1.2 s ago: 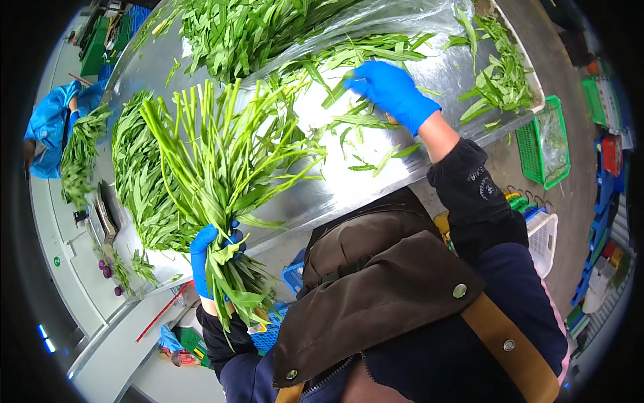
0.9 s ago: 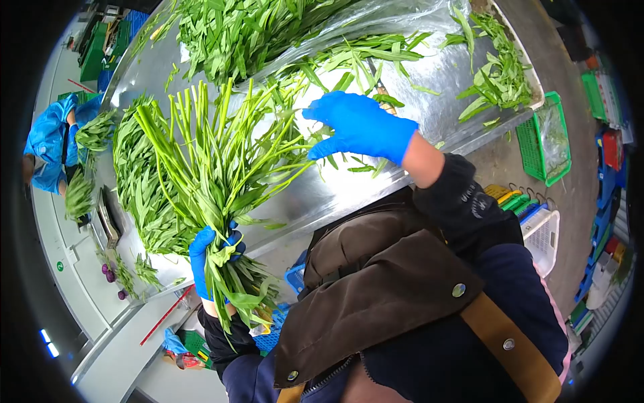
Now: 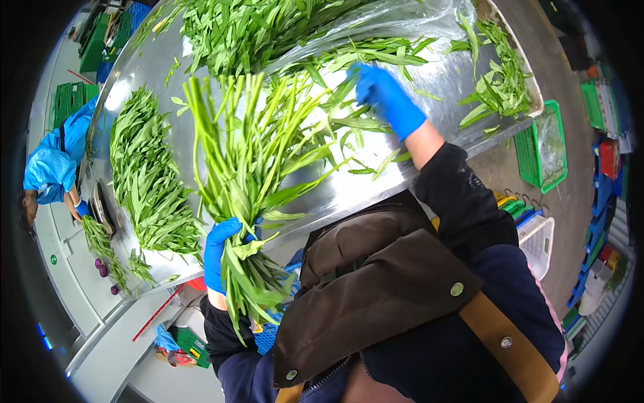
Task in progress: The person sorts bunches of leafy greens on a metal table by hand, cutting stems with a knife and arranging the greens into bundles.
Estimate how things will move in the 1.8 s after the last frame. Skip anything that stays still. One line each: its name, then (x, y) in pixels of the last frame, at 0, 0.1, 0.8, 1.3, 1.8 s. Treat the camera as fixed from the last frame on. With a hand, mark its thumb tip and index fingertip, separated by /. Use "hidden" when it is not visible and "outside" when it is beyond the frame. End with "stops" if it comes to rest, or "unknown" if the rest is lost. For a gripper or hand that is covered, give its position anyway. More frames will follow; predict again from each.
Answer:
bunch of long-stemmed leafy greens: (240, 193) (233, 196) (223, 189) (235, 189) (239, 194)
left hand: (229, 222)/(242, 216) (223, 221)/(236, 214) (214, 224)/(227, 217) (228, 233)/(237, 216) (228, 229)/(234, 223)
right hand: (357, 74)/(344, 79) (359, 74)/(351, 81) (311, 91)/(302, 89) (282, 59)/(270, 69) (279, 115)/(257, 103)

